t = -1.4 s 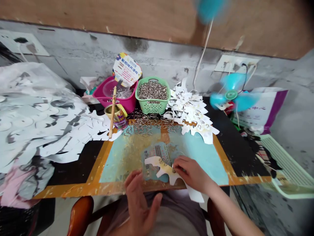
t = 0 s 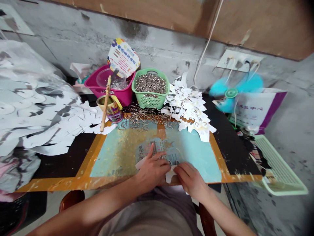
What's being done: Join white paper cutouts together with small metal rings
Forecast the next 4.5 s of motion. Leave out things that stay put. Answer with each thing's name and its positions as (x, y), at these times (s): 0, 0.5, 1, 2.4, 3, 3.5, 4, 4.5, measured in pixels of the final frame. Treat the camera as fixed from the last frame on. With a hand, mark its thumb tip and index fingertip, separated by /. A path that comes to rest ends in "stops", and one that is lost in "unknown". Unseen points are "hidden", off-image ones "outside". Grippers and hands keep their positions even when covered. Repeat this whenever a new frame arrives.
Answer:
left hand: (167, 169)/(170, 171) (170, 174)/(172, 171) (170, 165)/(169, 165) (167, 173)/(170, 168) (164, 173)/(171, 165) (158, 173)/(169, 169) (167, 172)/(170, 169) (168, 180)/(167, 173)
right hand: (179, 173)/(173, 174) (181, 177)/(174, 166) (177, 176)/(173, 163) (173, 176)/(167, 167) (177, 175)/(170, 165) (176, 182)/(168, 175) (178, 174)/(173, 171) (175, 181)/(170, 177)

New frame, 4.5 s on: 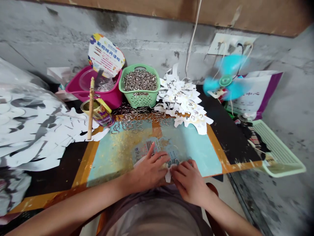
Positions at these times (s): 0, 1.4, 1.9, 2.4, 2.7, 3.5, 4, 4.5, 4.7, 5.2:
white paper cutout with tabs: (168, 174) (164, 170) (161, 168) (159, 169) (159, 170) (158, 168) (161, 165) (161, 172) (164, 167) (168, 168)
small metal ring: hidden hidden (164, 160) (171, 158) (161, 158) (159, 157) hidden hidden hidden hidden
left hand: (168, 179)/(166, 172) (146, 179)/(147, 171) (158, 164)/(156, 161) (154, 160)/(152, 159) (152, 159)/(153, 157) (154, 159)/(150, 158) (160, 161)/(156, 161) (156, 180)/(142, 170) (160, 169)/(164, 159) (162, 164)/(166, 160)
right hand: (175, 179)/(170, 176) (164, 160)/(163, 159) (166, 161)/(167, 162) (175, 160)/(175, 159) (163, 159)/(162, 160) (160, 157)/(159, 157) (166, 159)/(165, 161) (169, 163)/(167, 169) (164, 160)/(163, 162) (169, 166)/(168, 169)

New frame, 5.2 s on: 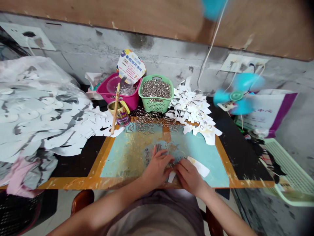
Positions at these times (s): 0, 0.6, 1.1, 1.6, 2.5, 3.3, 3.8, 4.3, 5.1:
white paper cutout with tabs: (175, 172) (176, 173) (176, 173) (177, 173) (174, 176) (175, 178) (173, 176) stops
left hand: (169, 167)/(174, 164) (171, 170)/(173, 172) (172, 173)/(174, 173) (173, 169)/(174, 168) (171, 168)/(172, 170) (173, 177)/(178, 171) (168, 173)/(171, 173) (166, 172)/(172, 173) (171, 181)/(171, 179)
right hand: (177, 169)/(174, 173) (179, 171)/(177, 173) (185, 178)/(175, 174) (183, 178)/(177, 170) (181, 183)/(171, 175) (180, 184)/(172, 176) (178, 176)/(171, 172) (177, 175)/(171, 169) (181, 187)/(174, 180)

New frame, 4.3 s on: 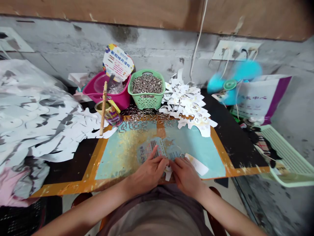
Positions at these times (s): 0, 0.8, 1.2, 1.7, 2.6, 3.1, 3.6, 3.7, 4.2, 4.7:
white paper cutout with tabs: (169, 170) (171, 170) (174, 170) (164, 162) (160, 159) (162, 160) (171, 165) (178, 167) (178, 161) (175, 163)
left hand: (161, 168)/(167, 169) (167, 177)/(167, 174) (166, 179)/(169, 173) (159, 181)/(161, 175) (159, 154)/(155, 156) (160, 155)/(158, 155) (165, 174)/(162, 156) (166, 185)/(167, 157) (157, 170)/(159, 161) (160, 169)/(161, 172)
right hand: (173, 170)/(167, 165) (177, 181)/(171, 175) (180, 159)/(174, 151) (173, 162)/(173, 156) (171, 165)/(164, 158) (167, 155)/(164, 153) (178, 158)/(176, 160) (186, 161)/(185, 163) (157, 172)/(157, 168) (168, 171)/(163, 170)

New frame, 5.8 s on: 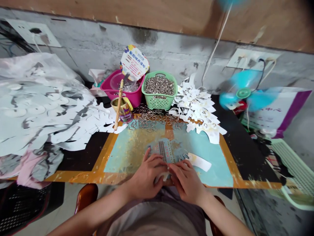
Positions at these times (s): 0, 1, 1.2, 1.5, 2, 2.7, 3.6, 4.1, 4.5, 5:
white paper cutout with tabs: (181, 165) (177, 169) (177, 167) (175, 168) (174, 167) (172, 172) (164, 195) (169, 181) (177, 170) (175, 171)
left hand: (164, 175)/(170, 173) (163, 168)/(173, 164) (162, 172)/(170, 170) (161, 173)/(167, 171) (161, 183)/(167, 177) (157, 184)/(164, 179) (170, 182)/(158, 191) (169, 174)/(164, 189) (167, 163)/(160, 175) (153, 160)/(153, 150)
right hand: (175, 178)/(167, 166) (172, 181)/(164, 176) (173, 180)/(165, 175) (170, 178)/(164, 171) (170, 184)/(167, 179) (167, 174)/(169, 172) (175, 193)/(181, 195) (177, 176)/(169, 183) (190, 170)/(176, 152) (201, 163)/(202, 149)

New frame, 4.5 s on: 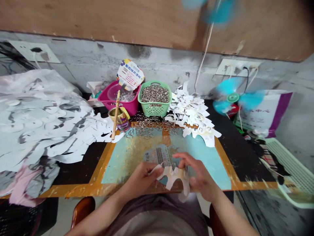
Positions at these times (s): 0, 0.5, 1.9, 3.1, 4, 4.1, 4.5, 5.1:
left hand: (164, 170)/(158, 183) (151, 168)/(151, 157) (171, 168)/(171, 171) (167, 183)/(174, 173) (170, 171)/(173, 174) (172, 172)/(173, 174) (173, 176)/(174, 177) (171, 187)/(175, 177)
right hand: (185, 175)/(172, 158) (198, 168)/(198, 153) (183, 180)/(179, 162) (183, 179)/(177, 171) (178, 173)/(176, 174) (179, 173)/(176, 174) (181, 175)/(176, 175) (178, 171)/(179, 170)

